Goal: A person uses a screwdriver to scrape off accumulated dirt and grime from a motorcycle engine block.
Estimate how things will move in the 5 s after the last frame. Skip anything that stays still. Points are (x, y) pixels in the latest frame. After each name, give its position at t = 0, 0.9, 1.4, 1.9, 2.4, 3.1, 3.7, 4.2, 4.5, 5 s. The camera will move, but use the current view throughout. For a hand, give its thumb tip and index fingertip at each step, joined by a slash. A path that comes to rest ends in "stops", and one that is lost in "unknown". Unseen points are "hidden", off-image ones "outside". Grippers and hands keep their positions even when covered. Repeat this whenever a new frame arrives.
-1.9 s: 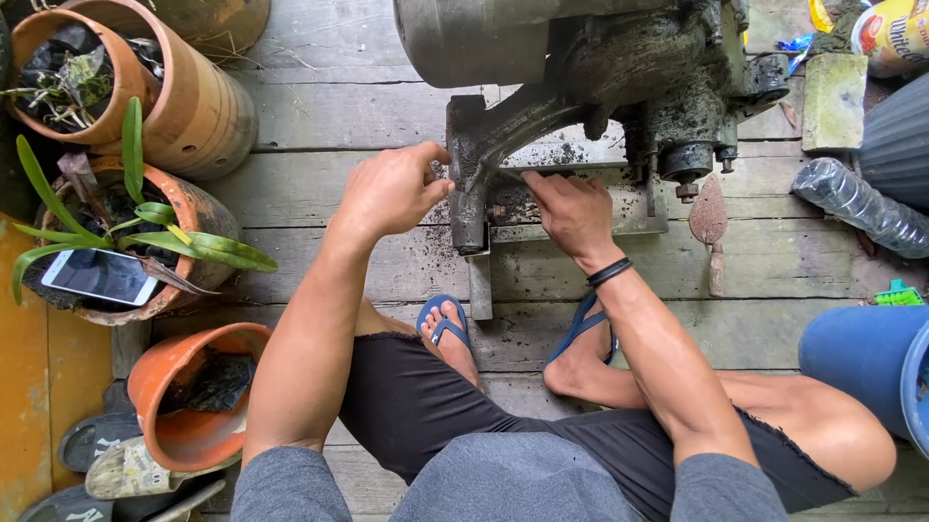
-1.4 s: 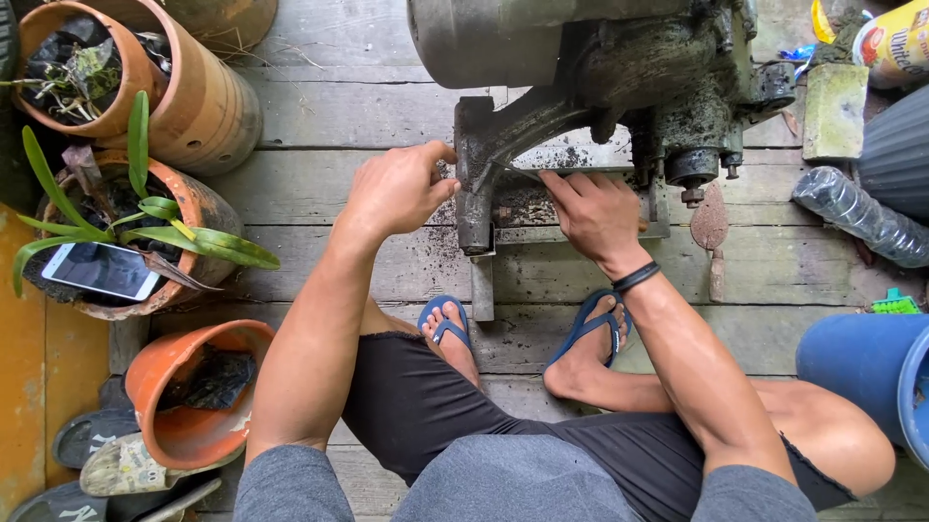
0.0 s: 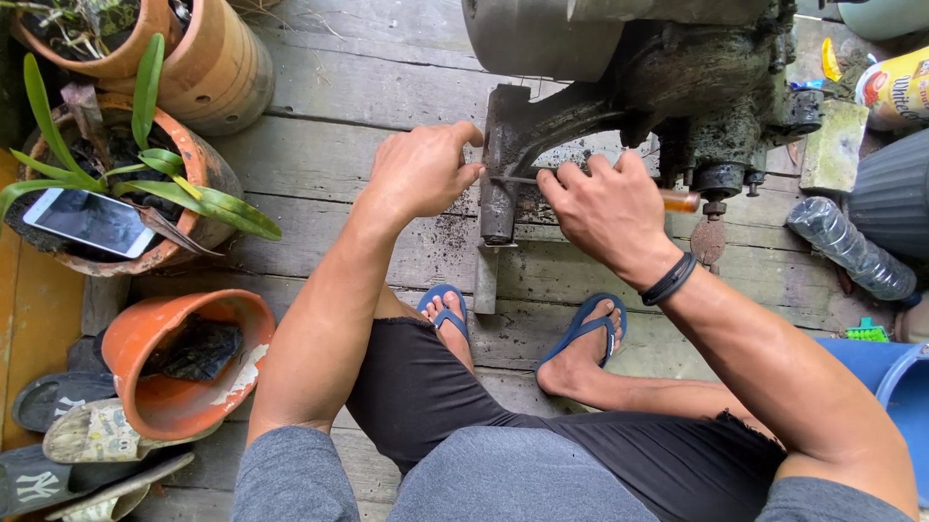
orange-handled screwdriver: (595, 191) (610, 185) (604, 168) (610, 157) (608, 157) (618, 166) (618, 194) (622, 194) (621, 191) (626, 164)
left hand: (471, 167)/(473, 144) (463, 164)/(466, 142) (469, 167)/(473, 145) (445, 163)/(458, 145) (440, 167)/(450, 146) (438, 168)/(452, 146) (443, 170)/(453, 149) (444, 171)/(451, 154) (445, 175)/(453, 156) (449, 176)/(457, 158)
right hand: (570, 182)/(554, 176) (569, 177)/(559, 166) (568, 160)/(567, 161) (577, 151)/(573, 150) (572, 155)/(571, 149) (590, 167)/(582, 164) (590, 189)/(569, 181) (591, 187)/(575, 180) (595, 184)/(575, 174) (599, 167)/(578, 164)

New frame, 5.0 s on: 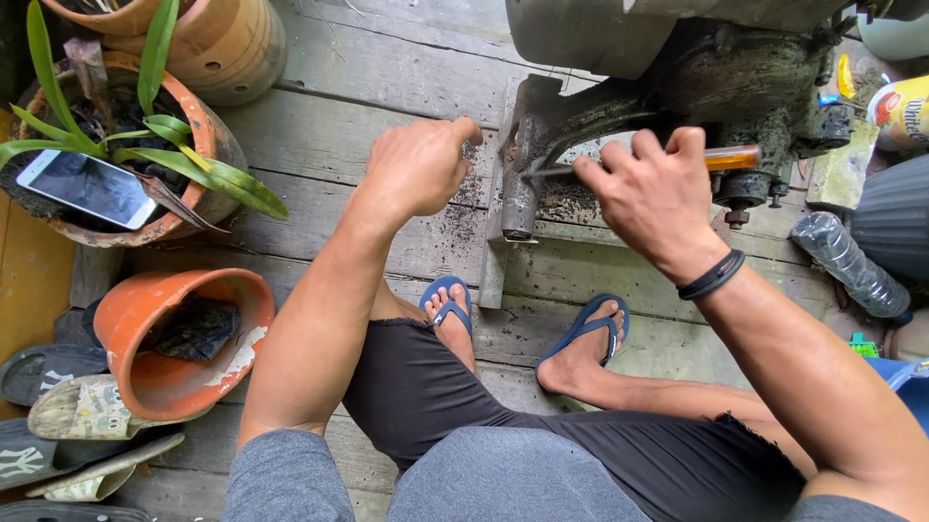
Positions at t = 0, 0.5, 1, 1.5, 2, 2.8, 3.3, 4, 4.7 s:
orange-handled screwdriver: (642, 165) (644, 142) (645, 163) (612, 203) (614, 201) (614, 209) (617, 207) (589, 235) (610, 268)
left hand: (460, 165)/(469, 147) (458, 165)/(467, 149) (459, 165)/(468, 148) (459, 166)/(465, 149) (459, 165)/(467, 148) (460, 169)/(468, 151) (460, 166)/(469, 149) (459, 172)/(469, 154) (546, 187)/(551, 166)
right hand: (614, 167)/(592, 162) (612, 147)/(602, 155) (607, 163)/(599, 163) (588, 198)/(576, 189) (589, 195)/(577, 185) (584, 199)/(570, 191) (587, 199)/(571, 190) (565, 224)/(557, 212) (605, 230)/(605, 218)

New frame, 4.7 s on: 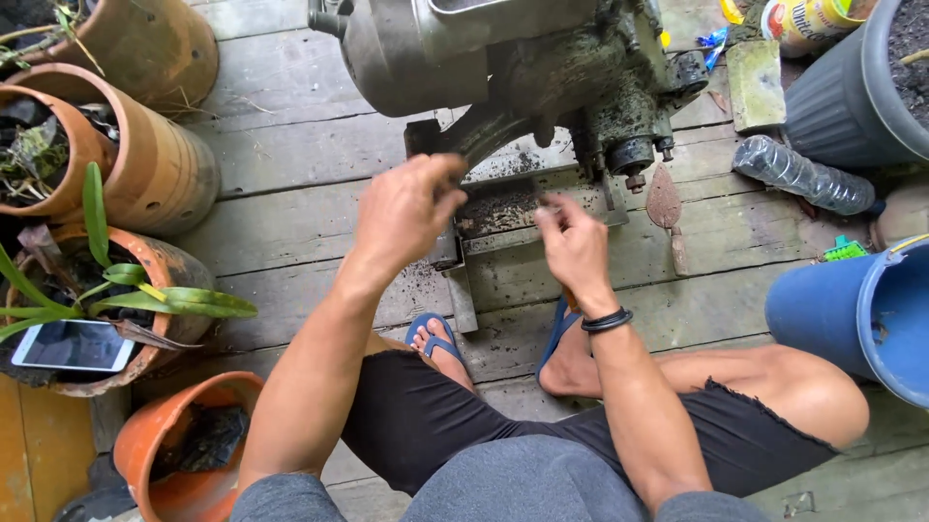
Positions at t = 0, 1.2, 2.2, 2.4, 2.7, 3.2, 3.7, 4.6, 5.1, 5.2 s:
orange-handled screwdriver: (560, 244) (633, 217) (646, 218) (635, 211) (615, 223) (595, 232) (590, 227) (591, 225) (583, 237) (592, 227)
left hand: (459, 198)/(458, 179) (481, 202)/(477, 183) (475, 203)/(471, 184) (475, 204)/(470, 183) (475, 203)/(471, 181) (476, 204)/(470, 183) stops
right hand: (541, 211)/(540, 199) (626, 197)/(614, 175) (632, 193)/(618, 182) (629, 202)/(621, 179) (611, 201)/(610, 177) (597, 209)/(605, 183) (600, 197)/(608, 178) (603, 194)/(607, 176) (588, 204)/(596, 186) (602, 198)/(608, 180)

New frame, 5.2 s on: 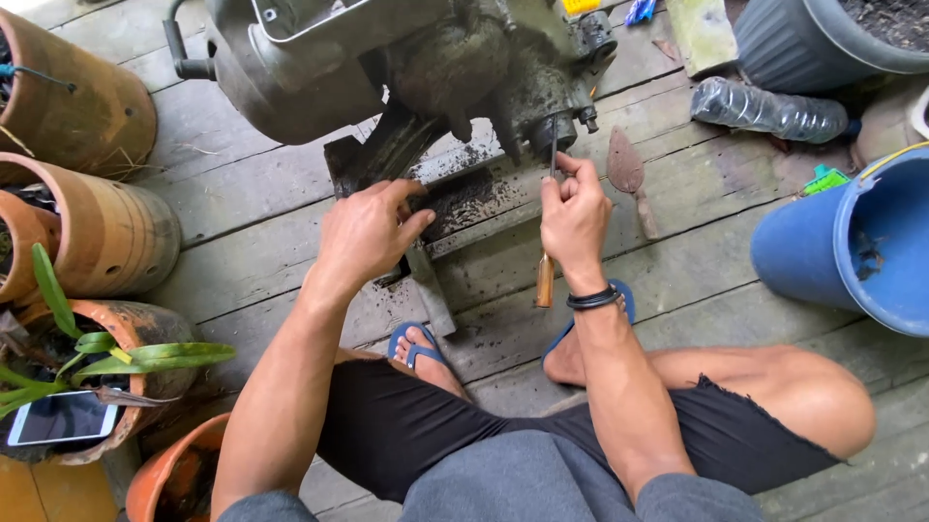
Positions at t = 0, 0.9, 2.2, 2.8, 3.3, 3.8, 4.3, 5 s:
orange-handled screwdriver: (549, 213) (531, 228) (536, 233) (710, 120) (686, 58) (687, 60) (666, 93) (658, 106)
right hand: (553, 183)/(556, 162) (534, 191)/(538, 171) (530, 216)/(534, 195) (655, 134)/(631, 128) (616, 86)/(612, 89) (606, 89)/(599, 92) (610, 101)/(597, 99) (603, 106)/(598, 110)

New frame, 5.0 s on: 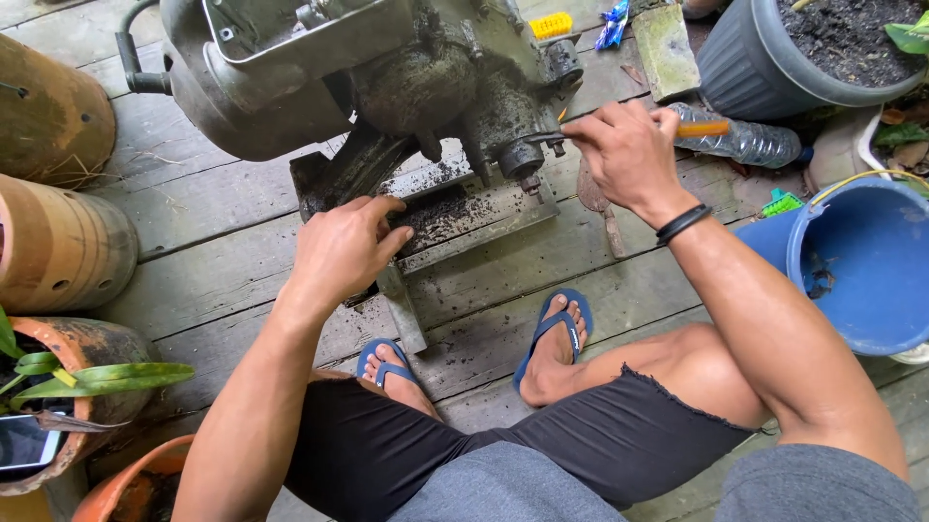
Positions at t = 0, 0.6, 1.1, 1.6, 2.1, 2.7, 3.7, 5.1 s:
orange-handled screwdriver: (627, 133) (624, 146) (619, 152) (617, 144) (620, 150) (628, 162) (629, 169) (556, 212)
left hand: (404, 231)/(398, 211) (414, 232)/(408, 210) (413, 233)/(408, 212) (415, 232)/(409, 211) (404, 232)/(396, 210) (408, 234)/(401, 214) (407, 228)/(400, 207) (541, 188)/(544, 177)
right hand: (575, 132)/(571, 135) (569, 140)/(568, 143) (568, 144)/(565, 150) (564, 141)/(564, 146) (569, 146)/(567, 147) (578, 152)/(574, 153) (573, 154)/(569, 155) (559, 192)/(549, 187)

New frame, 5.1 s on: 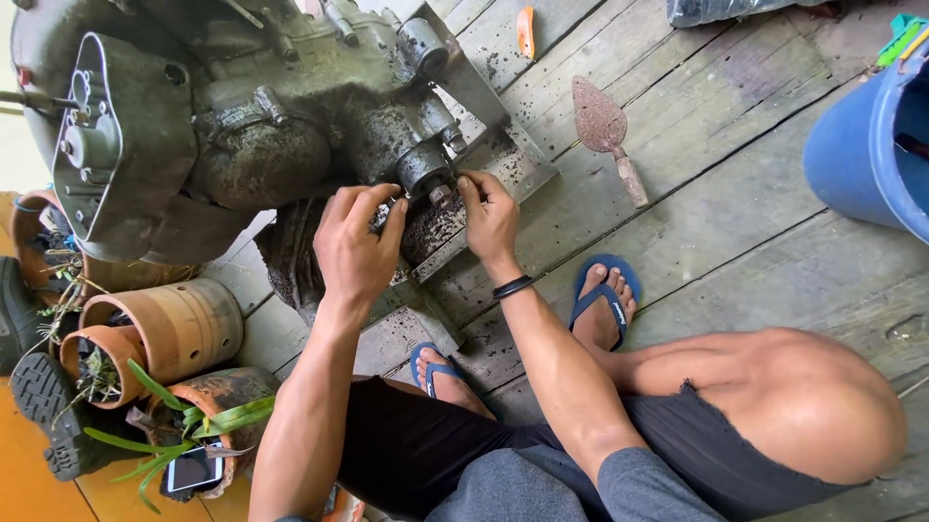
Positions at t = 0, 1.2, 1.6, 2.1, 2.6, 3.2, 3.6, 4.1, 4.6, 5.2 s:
orange-handled screwdriver: (472, 196) (470, 194) (450, 209) (461, 199) (464, 199) (470, 195) (478, 197) (495, 215) (487, 197) (494, 172)
left hand: (402, 200)/(396, 190) (352, 217)/(346, 209) (351, 220)/(344, 211) (343, 225)/(336, 218) (348, 223)/(341, 216) (348, 221)/(340, 214) (347, 224)/(339, 217) (340, 223)/(333, 218) stops
right hand: (463, 174)/(456, 172) (431, 173)/(430, 172) (439, 191)/(433, 190) (445, 182)/(441, 180) (447, 183)/(440, 185) (452, 179)/(447, 180) (456, 173)/(451, 174) (460, 178)/(461, 179) (461, 176)/(457, 167) (463, 149)/(460, 150)

